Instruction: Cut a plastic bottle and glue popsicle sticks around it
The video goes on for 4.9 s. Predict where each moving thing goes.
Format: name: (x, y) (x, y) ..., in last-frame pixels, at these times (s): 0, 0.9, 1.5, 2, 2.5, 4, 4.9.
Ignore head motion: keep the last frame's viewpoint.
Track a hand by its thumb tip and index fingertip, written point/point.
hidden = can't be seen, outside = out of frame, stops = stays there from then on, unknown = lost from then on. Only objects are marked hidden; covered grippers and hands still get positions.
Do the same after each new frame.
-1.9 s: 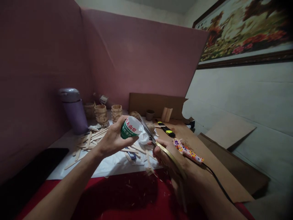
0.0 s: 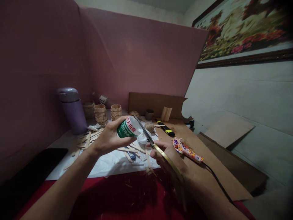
cut plastic bottle base with green label: (128, 128) (128, 126) (128, 126) (128, 125) (129, 126) (142, 138) (145, 142)
large gold-handled scissors: (154, 146) (155, 145) (155, 145) (157, 144) hidden (168, 136) (163, 148)
left hand: (135, 137)/(134, 122) (137, 139)/(134, 117) (138, 138)/(135, 117) (138, 137)/(132, 114) (139, 137)/(134, 115) (147, 152)/(142, 127) (152, 152)/(150, 137)
right hand: (147, 152)/(145, 149) (152, 147)/(145, 147) (149, 147)/(146, 148) (151, 146)/(147, 145) unknown

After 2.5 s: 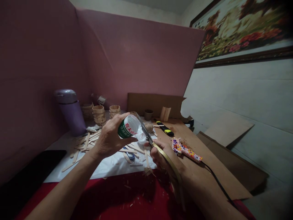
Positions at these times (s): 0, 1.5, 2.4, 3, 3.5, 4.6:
cut plastic bottle base with green label: (127, 127) (140, 138) (143, 142) (144, 143) (148, 152) (145, 149)
large gold-handled scissors: hidden (166, 137) (161, 148) (176, 138) (167, 137) (167, 136)
left hand: (137, 138)/(132, 115) (145, 153)/(140, 128) (151, 152)/(148, 137) (151, 154)/(149, 137) (151, 166)/(152, 145) (149, 161)/(152, 143)

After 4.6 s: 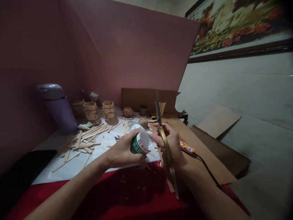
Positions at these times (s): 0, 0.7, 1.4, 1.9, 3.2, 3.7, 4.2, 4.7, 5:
cut plastic bottle base with green label: (139, 144) (140, 142) (140, 139) (140, 139) (140, 139) (141, 145) (139, 138) (139, 139) (124, 128)
left hand: (143, 156)/(147, 138) (142, 151)/(146, 135) (141, 147)/(143, 131) (140, 149)/(146, 128) (141, 148)/(144, 129) (144, 157)/(147, 131) (141, 148)/(144, 126) (146, 150)/(145, 128) (130, 125)/(126, 118)

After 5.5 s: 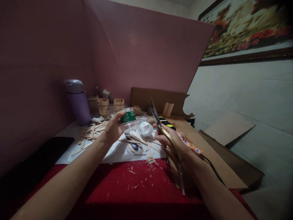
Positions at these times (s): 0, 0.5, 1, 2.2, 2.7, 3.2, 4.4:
cut plastic bottle base with green label: (129, 119) (130, 120) (117, 111) (129, 113) (137, 119) (146, 122) (152, 122)
large gold-handled scissors: (162, 129) (158, 125) (149, 136) (136, 141) stops
left hand: (126, 111)/(130, 110) (129, 115)/(131, 110) (121, 111)/(114, 102) (137, 119)/(129, 104) (134, 115)/(133, 108) (141, 120)/(140, 117) (142, 124)/(144, 126)
right hand: (155, 137)/(153, 127) (153, 133)/(156, 123) (152, 144)/(149, 135) unknown

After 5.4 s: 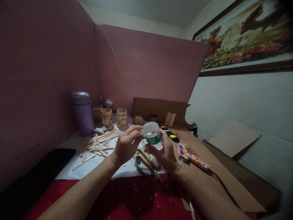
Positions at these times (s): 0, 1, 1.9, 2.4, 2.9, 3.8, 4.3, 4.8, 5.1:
cut plastic bottle base with green label: (153, 135) (152, 135) (151, 137) (150, 137) (151, 136) (187, 115) (190, 113) (188, 113) (185, 114)
popsicle-stick cup with twine trim: (97, 113) (97, 113) (97, 113) (100, 108) (103, 103) (175, 114) (178, 115) (176, 115) (174, 114)
left hand: (144, 135)/(144, 138) (144, 134)/(144, 137) (117, 113)/(119, 112) unknown
right hand: (146, 144)/(155, 128) (145, 144)/(154, 129) (146, 145)/(156, 129) (145, 146)/(155, 129) (146, 145)/(157, 128) (197, 116)/(172, 113) (200, 116)/(176, 110) (198, 115)/(176, 111) (193, 117)/(172, 114)

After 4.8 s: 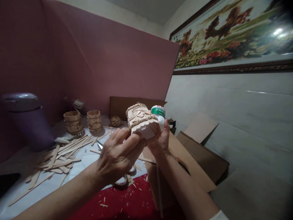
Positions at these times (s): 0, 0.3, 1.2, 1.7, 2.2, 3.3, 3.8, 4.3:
cut plastic bottle base with green label: (158, 116) (155, 116) (153, 119) (158, 116) (156, 116) (142, 126) (138, 129) (134, 131)
popsicle-stick cup with twine trim: (142, 121) (140, 121) (136, 120) (141, 121) (140, 121) (85, 87) (72, 102) (60, 115)
left hand: (142, 143)/(147, 143) (138, 138)/(147, 139) (134, 134)/(140, 136) (137, 142)/(143, 142) (136, 142)/(145, 137) (76, 80)/(76, 82) unknown
right hand: (167, 117)/(148, 114) (163, 119)/(144, 118) (159, 121)/(146, 117) (165, 118)/(151, 115) (163, 118)/(150, 115) (149, 126)/(135, 127) (144, 129)/(130, 132) (138, 133)/(127, 135)

